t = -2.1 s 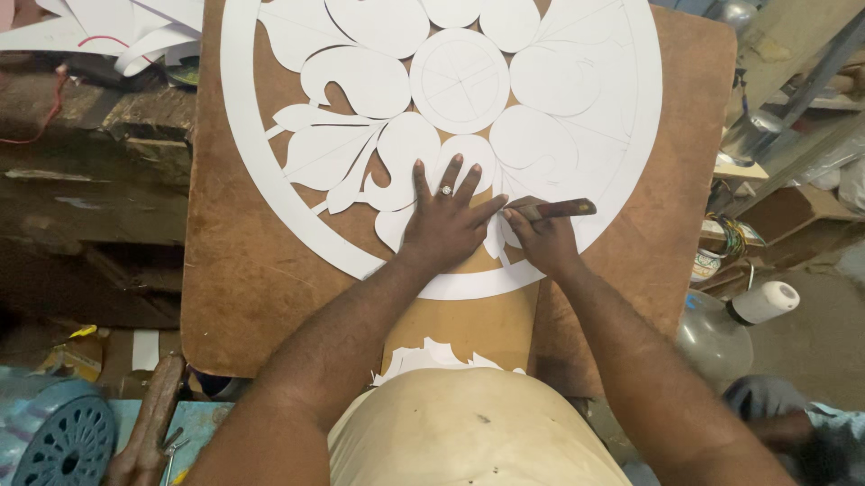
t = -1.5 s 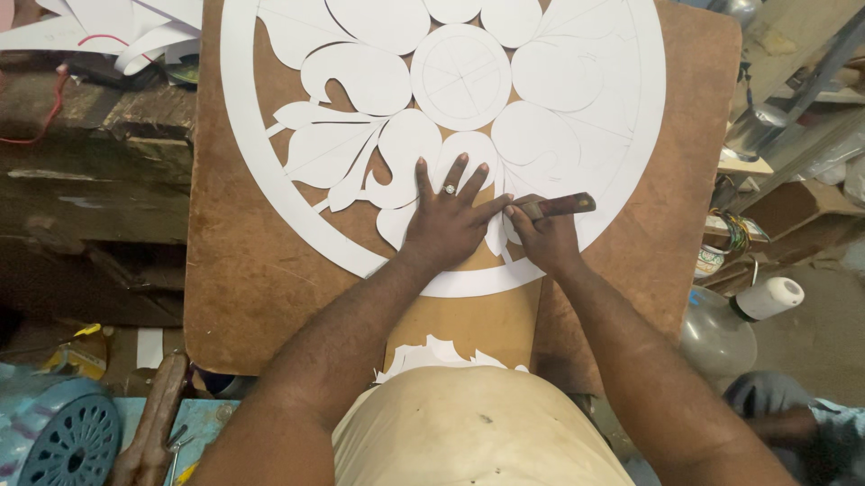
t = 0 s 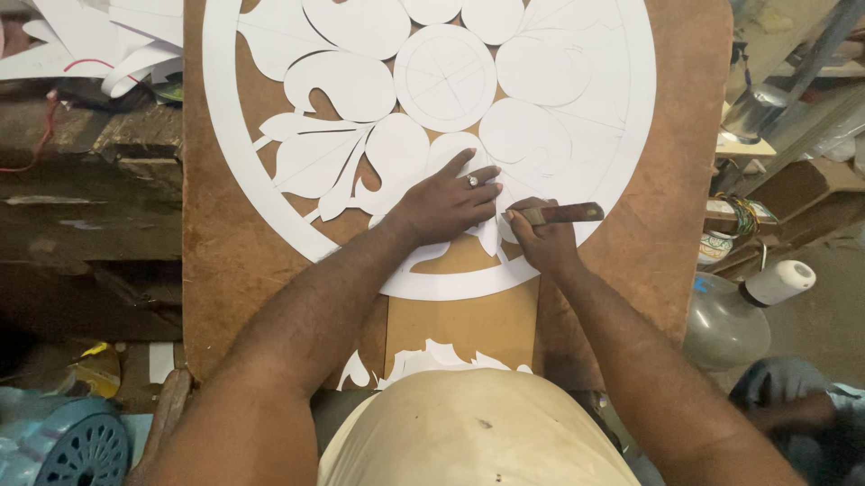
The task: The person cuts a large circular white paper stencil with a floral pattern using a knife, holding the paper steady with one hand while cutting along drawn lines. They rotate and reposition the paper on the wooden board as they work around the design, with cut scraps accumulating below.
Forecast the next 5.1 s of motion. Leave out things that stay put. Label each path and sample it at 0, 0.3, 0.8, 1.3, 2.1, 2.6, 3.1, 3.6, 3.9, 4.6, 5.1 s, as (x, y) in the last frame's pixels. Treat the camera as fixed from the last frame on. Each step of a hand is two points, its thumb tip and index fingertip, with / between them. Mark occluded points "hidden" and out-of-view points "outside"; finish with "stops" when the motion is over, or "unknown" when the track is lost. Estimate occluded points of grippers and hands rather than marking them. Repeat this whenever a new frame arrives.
large circular white floral paper stencil: (445, 78) (445, 78) (445, 78) (445, 78) (445, 78) (445, 77) (464, 62) (503, 73) (505, 93) stops
knife with a reddish handle: (557, 215) (558, 218) (560, 219) (564, 217) (571, 216) (670, 223) (613, 251) (594, 229) (551, 176) (540, 155) (541, 153)
thin white paper sliver: hidden hidden (493, 187) (493, 192) (465, 339) stops
left hand: (485, 212)/(495, 202) (484, 217)/(503, 198) (465, 231)/(481, 209) (491, 227)/(489, 224) (487, 273)/(489, 246) (489, 263)/(491, 213) (453, 233)/(457, 184) (464, 218)/(463, 177) (468, 221)/(468, 178) stops
right hand: (505, 210)/(508, 211) (507, 209)/(509, 213) (510, 208)/(510, 212) (512, 207)/(510, 211) (519, 204)/(516, 206) (634, 191)/(620, 196) (570, 239)/(554, 244) (548, 239)/(537, 251) (502, 181)/(500, 196) (495, 167)/(496, 188) (493, 167)/(496, 180)

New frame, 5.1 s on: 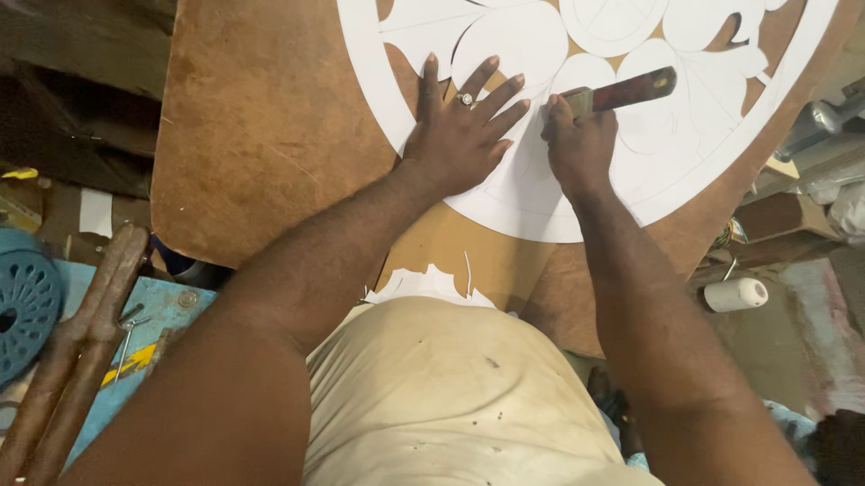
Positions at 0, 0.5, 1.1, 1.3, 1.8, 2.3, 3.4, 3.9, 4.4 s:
knife with a reddish handle: (612, 96) (611, 99) (608, 113) (606, 118) (602, 130) (600, 144) (619, 123) (612, 102) (611, 101)
right hand: (554, 96)/(549, 112) (554, 101)/(549, 114) (552, 116)/(548, 126) (550, 121)/(547, 132) (549, 133)/(545, 143) (547, 146)/(544, 154) (562, 118)/(553, 130) (557, 98)/(546, 119) (557, 96)/(547, 117)

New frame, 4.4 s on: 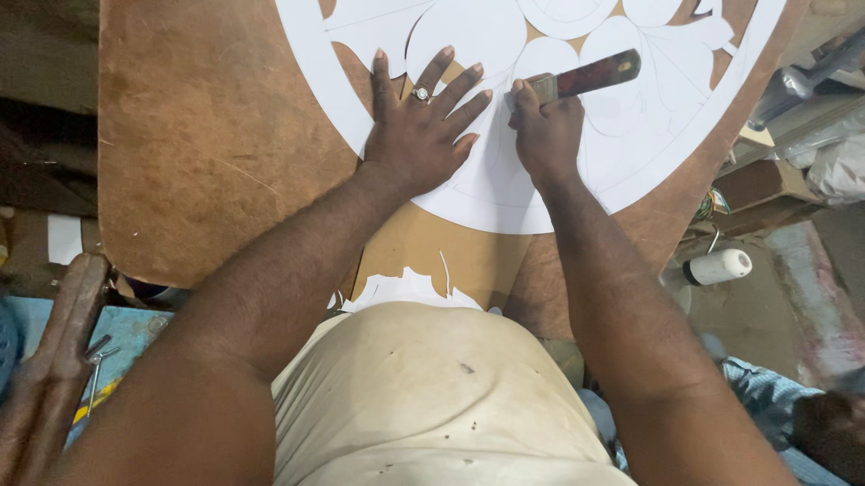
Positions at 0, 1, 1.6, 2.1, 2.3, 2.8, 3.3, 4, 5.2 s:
knife with a reddish handle: (574, 81) (572, 91) (568, 108) (564, 126) (563, 132) (566, 138) (586, 103) (560, 60) (550, 132)
right hand: (519, 80)/(512, 102) (515, 101)/(511, 112) (515, 117)/(512, 130) (512, 131)/(510, 143) (512, 136)/(509, 148) (511, 143)/(509, 155) (522, 107)/(520, 120) (502, 81)/(508, 90) (505, 149)/(510, 151)

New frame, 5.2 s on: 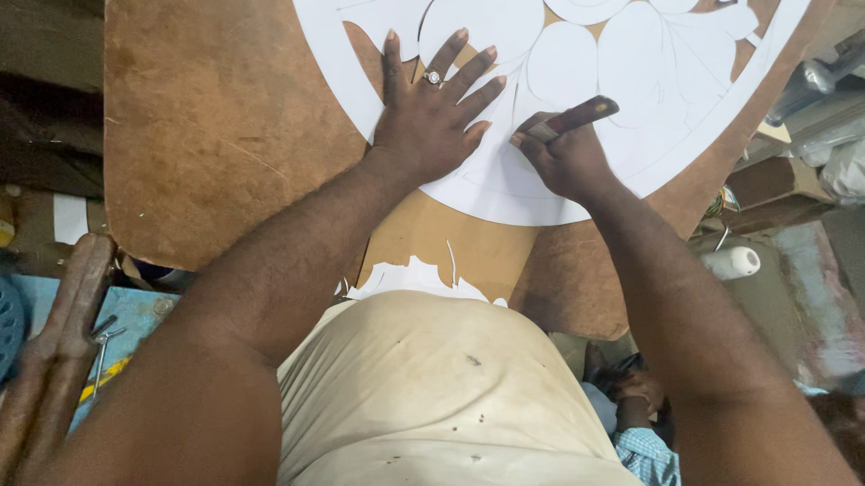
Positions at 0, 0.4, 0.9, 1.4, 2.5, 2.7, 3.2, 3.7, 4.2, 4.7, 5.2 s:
large circular white floral paper stencil: (588, 1) (588, 1) (588, 1) (588, 1) (588, 1) (588, 1) outside outside outside outside outside
knife with a reddish handle: (565, 121) (540, 125) (564, 142) (573, 161) (605, 159) (634, 206) (657, 237) (697, 194) (694, 189) (653, 216) (624, 170)
left hand: (494, 122)/(507, 70) (491, 123)/(504, 72) (488, 130)/(501, 74) (491, 150)/(499, 138) (479, 177)/(491, 136) (480, 177)/(491, 131) (479, 173)/(486, 121) (474, 158)/(489, 115) (469, 190)/(496, 94) (472, 143)/(493, 60) (484, 163)/(473, 67)
right hand: (517, 138)/(522, 140) (511, 141)/(518, 145) (514, 136)/(515, 139) (520, 144)/(518, 145) (555, 137)/(544, 137) (599, 173)/(581, 175) (636, 206)/(613, 204) (664, 174)/(673, 177) (653, 161)/(636, 168) (620, 194)/(601, 200) (571, 156)/(564, 155)

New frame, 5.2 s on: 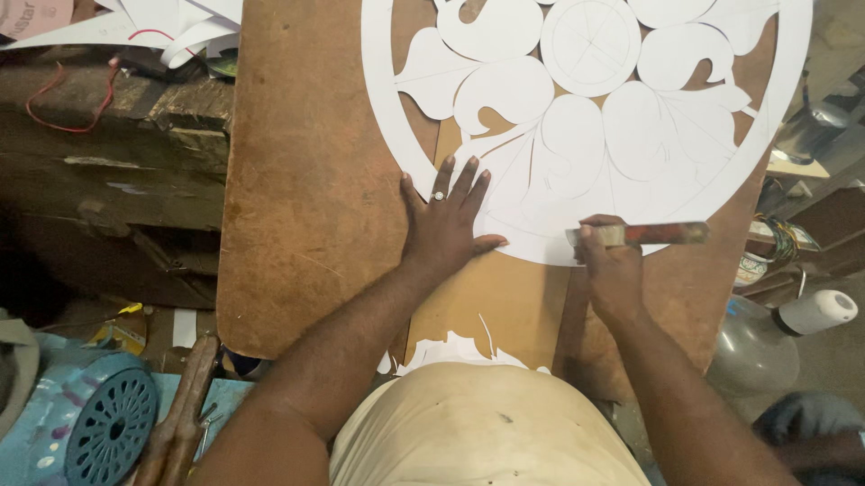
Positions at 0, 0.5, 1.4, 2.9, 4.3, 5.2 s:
knife with a reddish handle: (638, 235) (593, 197) (586, 191) stops
right hand: (584, 229)/(580, 228) (545, 199)/(543, 206) (542, 195)/(540, 207) (542, 194)/(538, 203) stops

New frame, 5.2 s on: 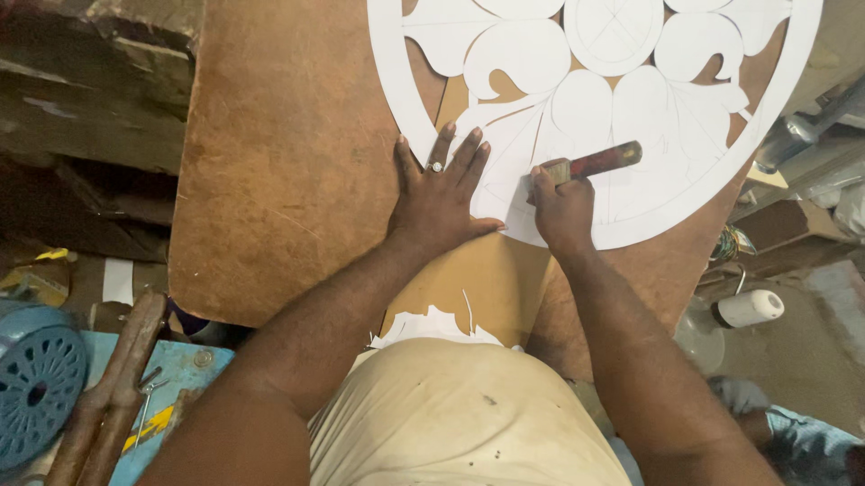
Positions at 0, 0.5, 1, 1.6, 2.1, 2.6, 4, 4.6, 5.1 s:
large circular white floral paper stencil: (612, 19) (612, 19) (612, 19) (612, 19) (612, 19) outside (571, 23) stops
knife with a reddish handle: (584, 167) (580, 171) (574, 175) (564, 183) (676, 280) (724, 246) (601, 199) (595, 205) (585, 209)
left hand: (501, 230)/(481, 145) (500, 231)/(482, 145) (500, 231)/(481, 145) (496, 228)/(478, 142) (496, 228)/(477, 144) (504, 246)/(491, 178) (513, 245)/(519, 181) stops
right hand: (537, 168)/(534, 177) (533, 174)/(531, 181) (530, 181)/(529, 184) (524, 186)/(527, 188) (643, 240)/(626, 241) (699, 218)/(683, 216) (555, 193)/(548, 204) (548, 202)/(543, 214) (542, 209)/(540, 218)

